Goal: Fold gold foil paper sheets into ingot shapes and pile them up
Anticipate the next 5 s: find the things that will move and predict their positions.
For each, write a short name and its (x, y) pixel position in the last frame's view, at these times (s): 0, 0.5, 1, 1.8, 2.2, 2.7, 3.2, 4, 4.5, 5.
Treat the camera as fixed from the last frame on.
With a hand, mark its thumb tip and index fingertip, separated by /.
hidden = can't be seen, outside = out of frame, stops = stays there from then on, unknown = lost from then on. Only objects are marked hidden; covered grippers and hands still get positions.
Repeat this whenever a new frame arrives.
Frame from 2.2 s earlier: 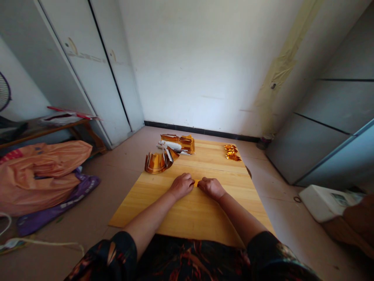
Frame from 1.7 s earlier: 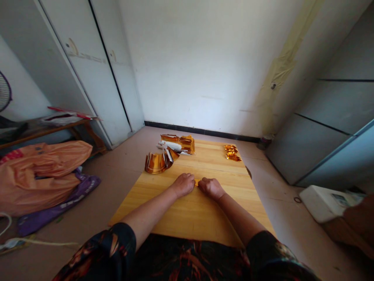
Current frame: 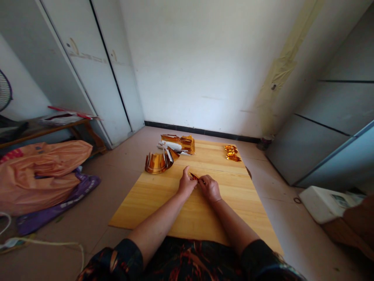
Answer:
left hand: (195, 182)/(189, 167) (194, 182)/(190, 166) (194, 184)/(191, 167) (197, 182)/(198, 177) (196, 182)/(198, 178) (197, 182)/(197, 175) (193, 184)/(197, 178) (192, 186)/(192, 174) (191, 185)/(190, 175) (192, 185)/(189, 182)

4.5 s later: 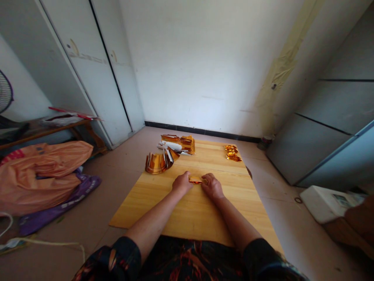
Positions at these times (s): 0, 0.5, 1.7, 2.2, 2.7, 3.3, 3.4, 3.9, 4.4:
gold foil paper ingot: (196, 181) (195, 180) (196, 180) (201, 181) (203, 180) (203, 179) (204, 179) (232, 166) (235, 160)
left hand: (191, 185)/(190, 175) (193, 185)/(190, 182) (192, 182)/(190, 182) (196, 180)/(194, 182) (197, 180)/(197, 181) (198, 179)/(197, 180) (199, 179)/(198, 179) (205, 180)/(202, 178) (204, 182)/(201, 182)
right hand: (204, 183)/(201, 179) (201, 183)/(199, 182) (202, 181)/(200, 181) (206, 179)/(206, 182) (205, 178)/(206, 180) (208, 179)/(208, 180) (209, 179)/(210, 180) (237, 166)/(236, 168) (240, 163)/(240, 165)

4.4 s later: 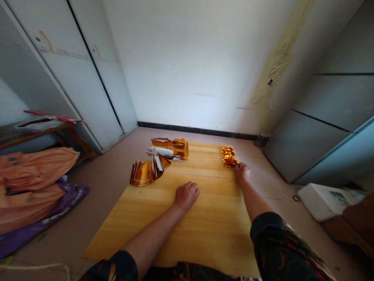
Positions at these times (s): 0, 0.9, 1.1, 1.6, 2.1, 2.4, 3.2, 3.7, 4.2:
left hand: (198, 190)/(195, 190) (197, 190)/(195, 192) (197, 190)/(195, 192) (196, 190)/(195, 191) (189, 189)/(191, 192) (160, 177)/(161, 176) (153, 169)/(153, 174) stops
right hand: (237, 166)/(236, 167) (236, 165)/(238, 166) (236, 170)/(236, 169) (227, 177)/(225, 177) (222, 179)/(221, 181) (205, 185)/(204, 188) (200, 187)/(199, 190) stops

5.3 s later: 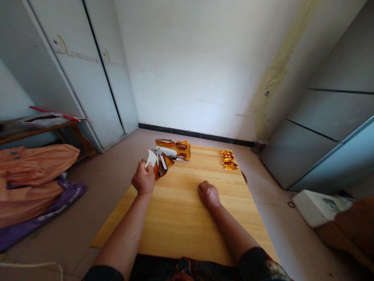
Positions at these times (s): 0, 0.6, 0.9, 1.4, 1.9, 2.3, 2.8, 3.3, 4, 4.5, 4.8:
gold foil paper ingot: (230, 166) (230, 166) (230, 166) (231, 166) (216, 181) (213, 180) (214, 184) (214, 185) (212, 183) stops
gold foil sheet with white back: (151, 159) (172, 157) (191, 178) (186, 173) stops
left hand: (149, 164)/(147, 165) (168, 167)/(171, 161) (187, 189)/(191, 188) (182, 193)/(188, 185) (208, 192)/(212, 185) (209, 182)/(210, 176) (210, 184)/(208, 182) (207, 184)/(206, 184) (209, 185)/(209, 183) (212, 188)/(210, 175) (211, 187)/(210, 176)
right hand: (201, 187)/(200, 190) (200, 187)/(199, 191) (221, 179)/(216, 176) (226, 173)/(227, 169) (219, 184)/(215, 180) (216, 184)/(213, 180) (219, 183)/(215, 181) (219, 183)/(216, 182) (215, 184)/(212, 184) (213, 182)/(209, 182) (212, 182)/(209, 180)

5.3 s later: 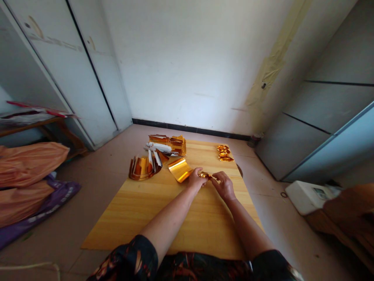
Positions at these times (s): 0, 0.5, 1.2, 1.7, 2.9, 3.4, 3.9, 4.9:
gold foil paper ingot: (206, 176) (226, 167) (227, 161) stops
gold foil sheet with white back: (180, 169) (180, 169) (180, 169) (180, 169) (181, 166) (184, 169) (188, 180) (187, 189)
left hand: (208, 179)/(203, 169) (209, 184)/(203, 170) (207, 188)/(206, 178) (206, 188)/(206, 179) (181, 180)/(182, 175) (178, 177)/(181, 176) (192, 184)/(190, 179) (180, 186)/(184, 175)
right hand: (212, 178)/(212, 178) (232, 167)/(230, 168) (233, 162)/(232, 164) (233, 163)/(233, 163) (197, 184)/(194, 185) (198, 184)/(194, 183) (197, 172)/(203, 164) (187, 200)/(188, 182)

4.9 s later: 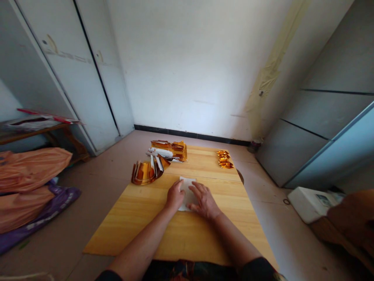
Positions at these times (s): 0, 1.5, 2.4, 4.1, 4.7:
left hand: (181, 191)/(185, 180) (183, 189)/(185, 190) (180, 190)/(181, 187) (184, 191)/(181, 190) (185, 188)/(189, 187)
right hand: (188, 206)/(189, 187) (197, 188)/(195, 188) (195, 188)/(196, 185) (194, 186)/(196, 184) (190, 186)/(191, 187)

